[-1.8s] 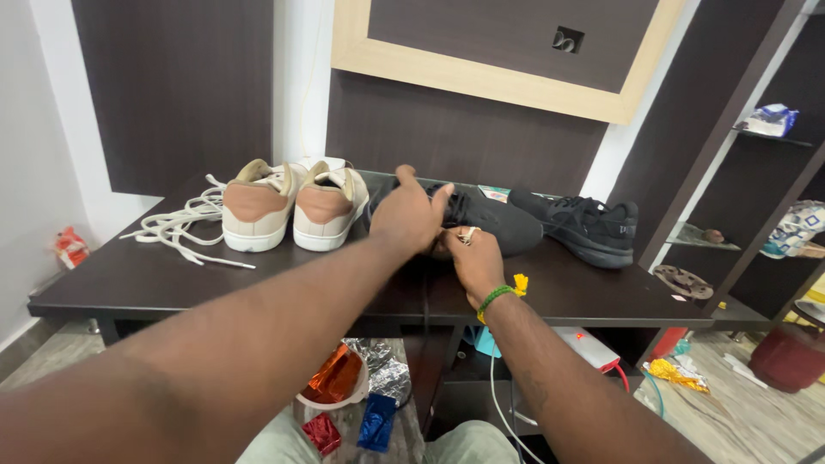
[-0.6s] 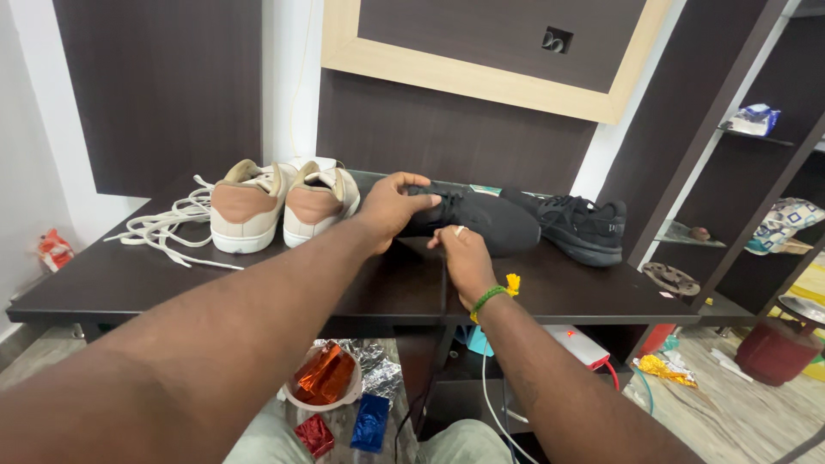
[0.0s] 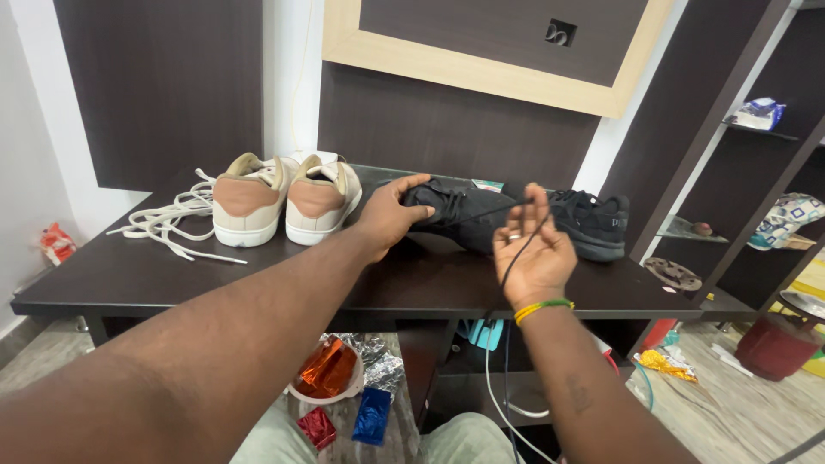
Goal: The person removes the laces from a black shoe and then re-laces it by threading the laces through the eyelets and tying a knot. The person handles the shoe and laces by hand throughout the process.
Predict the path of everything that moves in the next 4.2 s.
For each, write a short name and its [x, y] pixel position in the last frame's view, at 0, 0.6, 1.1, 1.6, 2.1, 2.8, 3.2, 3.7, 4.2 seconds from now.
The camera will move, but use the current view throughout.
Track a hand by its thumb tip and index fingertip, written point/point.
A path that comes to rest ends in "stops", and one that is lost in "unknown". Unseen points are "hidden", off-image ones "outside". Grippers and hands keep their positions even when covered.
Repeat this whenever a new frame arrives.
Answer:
black shoelace: [522, 238] [565, 235] [468, 276] stops
left hand: [433, 211]/[430, 178] [425, 217]/[427, 182] [421, 201]/[416, 196] [397, 201]/[414, 195] [418, 211]/[411, 196] [393, 200]/[402, 187] [407, 190]/[411, 187] stops
right hand: [542, 225]/[539, 190] [670, 228]/[658, 213] [573, 181]/[558, 168] [516, 192]/[499, 188] [519, 191]/[506, 180] [520, 191]/[504, 180] [502, 189]/[496, 176] [492, 195]/[496, 197] [495, 198]/[486, 191]

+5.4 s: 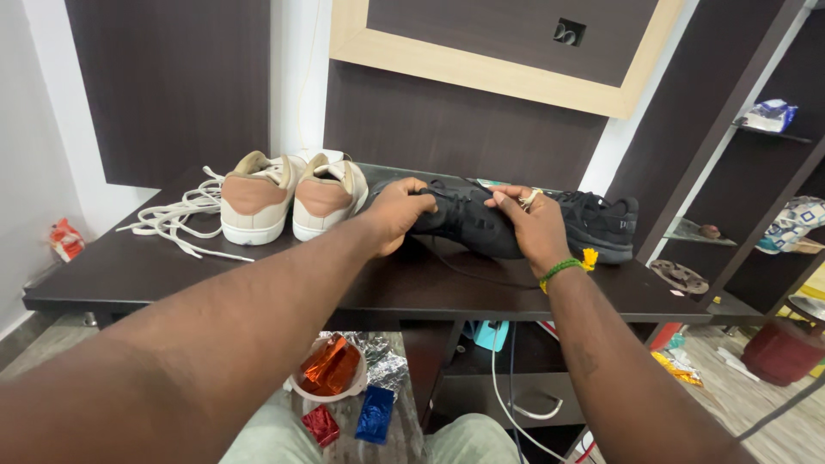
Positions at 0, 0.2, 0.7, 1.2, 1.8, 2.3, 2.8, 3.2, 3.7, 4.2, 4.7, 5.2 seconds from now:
black shoelace: [474, 276] [472, 275] [472, 273] [471, 273] [469, 272] [465, 273] [461, 271] [462, 274] [460, 273] [457, 269] stops
left hand: [434, 206]/[434, 199] [432, 204]/[429, 198] [431, 191]/[428, 194] [433, 186]/[427, 187] [440, 196]/[418, 187] [419, 201]/[428, 172] [421, 180]/[420, 173] [428, 201]/[431, 182] [440, 191]/[437, 187] [439, 182]/[437, 182] stops
right hand: [497, 195]/[488, 190] [496, 195]/[489, 189] [494, 198]/[491, 187] [489, 196]/[489, 191] [465, 193]/[464, 188] [475, 198]/[470, 200] [486, 192]/[478, 196] [490, 192]/[483, 195] [457, 200]/[457, 201] [456, 193]/[460, 200] [447, 192]/[455, 198] [449, 194]/[458, 201]

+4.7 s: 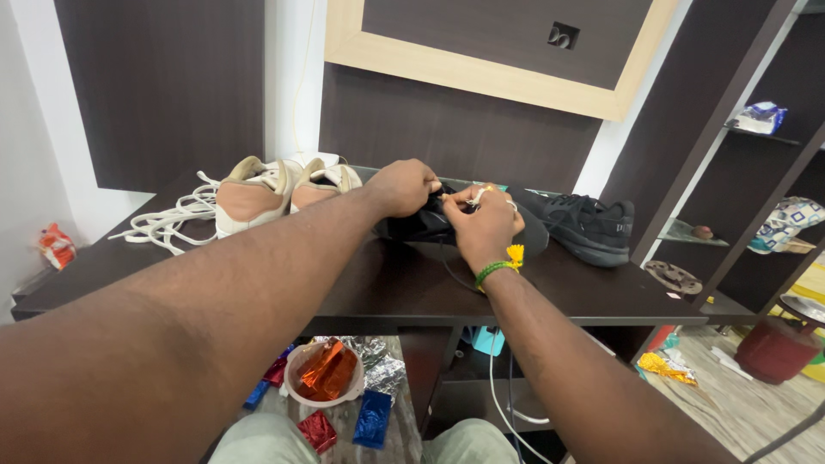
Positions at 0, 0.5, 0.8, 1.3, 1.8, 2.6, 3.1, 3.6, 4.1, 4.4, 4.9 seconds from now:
black shoelace: [452, 273] [452, 272] [451, 273] [451, 268] [452, 271] [455, 270] [463, 263] [459, 259] stops
left hand: [437, 185]/[434, 185] [437, 185]/[435, 184] [437, 184]/[435, 185] [435, 191]/[438, 188] [425, 197]/[434, 190] [425, 250]/[431, 198] [427, 258]/[427, 208] [426, 257]/[424, 205] [425, 259]/[422, 208] [423, 259]/[419, 209] [423, 259]/[414, 203]
right hand: [444, 197]/[452, 202] [446, 199]/[455, 205] [445, 197]/[455, 202] [441, 198]/[451, 201] [442, 194]/[448, 190] [444, 200]/[446, 200] [437, 206]/[445, 193] [431, 206]/[431, 194] [439, 186]/[451, 166] [429, 212]/[428, 201] [432, 209]/[435, 190]

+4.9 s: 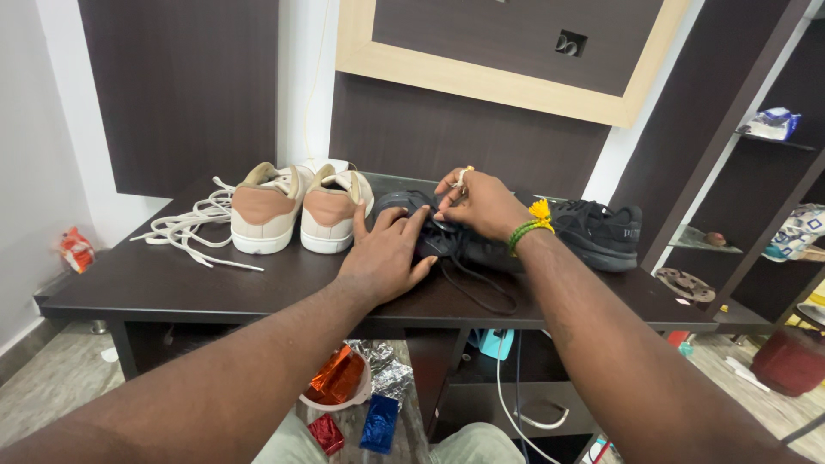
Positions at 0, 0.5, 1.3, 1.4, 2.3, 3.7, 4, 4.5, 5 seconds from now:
black shoelace: [463, 262] [458, 251] [438, 228] [436, 227] [429, 221] [449, 237] [454, 233] [454, 236] [434, 211]
right hand: [441, 214]/[443, 196] [432, 194]/[438, 173] [433, 196]/[437, 188] [437, 210]/[438, 196] [438, 219]/[441, 209] [441, 220]/[449, 211] [439, 213]/[445, 209] [431, 211]/[439, 210] [420, 146]/[437, 96]

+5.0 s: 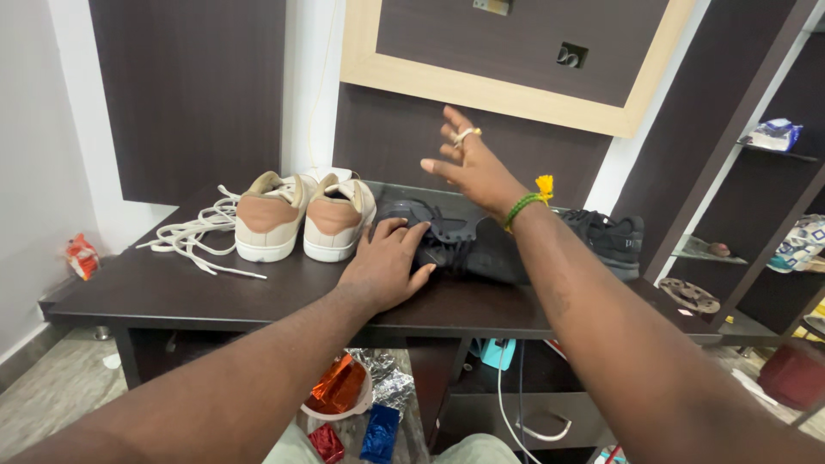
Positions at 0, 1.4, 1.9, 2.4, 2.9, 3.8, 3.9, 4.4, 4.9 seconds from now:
black sneaker: [464, 246] [464, 242] [465, 241] [465, 237] [463, 235] [460, 249] [464, 248] [471, 265] [472, 266]
black shoelace: [438, 223] [453, 200] [470, 210] [466, 212] [464, 213] [466, 219] [466, 218] [468, 234] [472, 237]
left hand: [430, 269]/[424, 221] [415, 266]/[426, 221] [430, 262]/[406, 233] [414, 265]/[416, 236] [405, 254]/[409, 245] [422, 219]/[405, 229] [429, 211]/[404, 227] [464, 196]/[436, 211] [454, 217]/[444, 216]
right hand: [425, 159]/[442, 111] [468, 198]/[472, 182] [492, 193]/[503, 180] [489, 202]/[488, 200] [489, 209]/[488, 202] [489, 212]/[480, 212] [490, 214]/[482, 214] [490, 232]/[483, 229] [496, 229]/[494, 224]

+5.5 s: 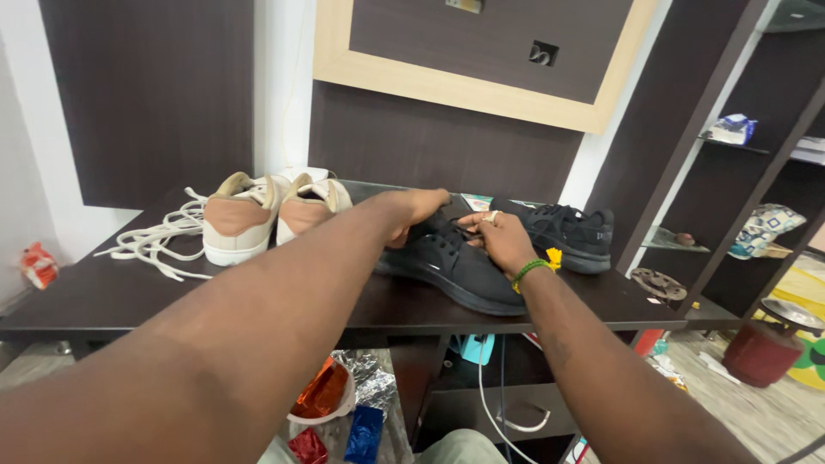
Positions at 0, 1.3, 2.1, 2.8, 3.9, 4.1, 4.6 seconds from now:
black shoelace: [451, 233] [490, 228] [477, 219] [456, 173] [507, 205] [501, 205] [452, 202]
left hand: [441, 201]/[429, 221] [438, 202]/[438, 214] [452, 210]/[465, 171] [424, 176]/[428, 167] [435, 177]/[432, 159] [437, 209]/[425, 187] [426, 213]/[432, 207]
right hand: [478, 221]/[460, 223] [549, 225]/[548, 212] [477, 196]/[481, 187] [514, 168]/[516, 160] [622, 178]/[615, 168] [569, 167]/[562, 161] [475, 193]/[470, 183]

